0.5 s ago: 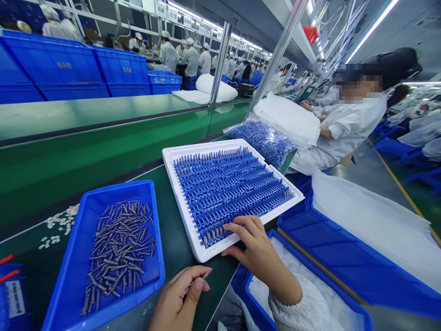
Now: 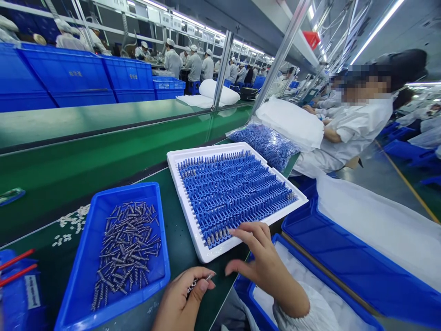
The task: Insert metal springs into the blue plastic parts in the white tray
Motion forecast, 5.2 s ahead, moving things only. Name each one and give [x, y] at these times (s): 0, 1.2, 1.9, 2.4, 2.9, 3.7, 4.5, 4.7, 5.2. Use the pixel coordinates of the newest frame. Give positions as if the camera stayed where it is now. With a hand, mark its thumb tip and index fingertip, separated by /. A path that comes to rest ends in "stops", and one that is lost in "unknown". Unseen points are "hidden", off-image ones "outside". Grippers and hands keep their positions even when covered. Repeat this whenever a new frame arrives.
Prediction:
long red-handled brush: [15, 260] [15, 260] [15, 260] [15, 260] outside hidden [134, 147] [119, 146] [80, 172]
small green circuit board: [11, 196] [11, 196] [11, 196] [11, 196] [11, 196] [11, 196] [122, 168] [131, 166] [104, 193]

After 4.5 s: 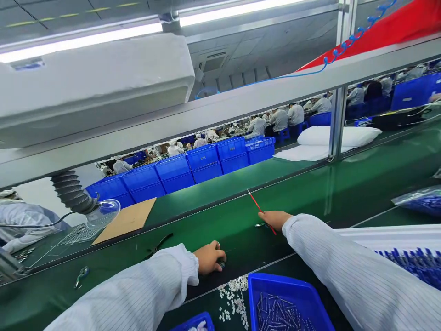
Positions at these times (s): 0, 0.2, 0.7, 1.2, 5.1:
long red-handled brush: [261, 211] [255, 213] [242, 239] [234, 244] hidden
small green circuit board: [221, 262] [218, 261] [217, 262] [182, 281] hidden
small green circuit board: [254, 233] [258, 228] [243, 257] [234, 265] outside
left hand: [223, 268]/[225, 260] [219, 261]/[217, 258] [216, 261]/[214, 259] [183, 276]/[183, 275] unknown
right hand: [262, 225]/[263, 221] [256, 230]/[256, 225] [245, 259]/[243, 249] [234, 266]/[235, 258] unknown

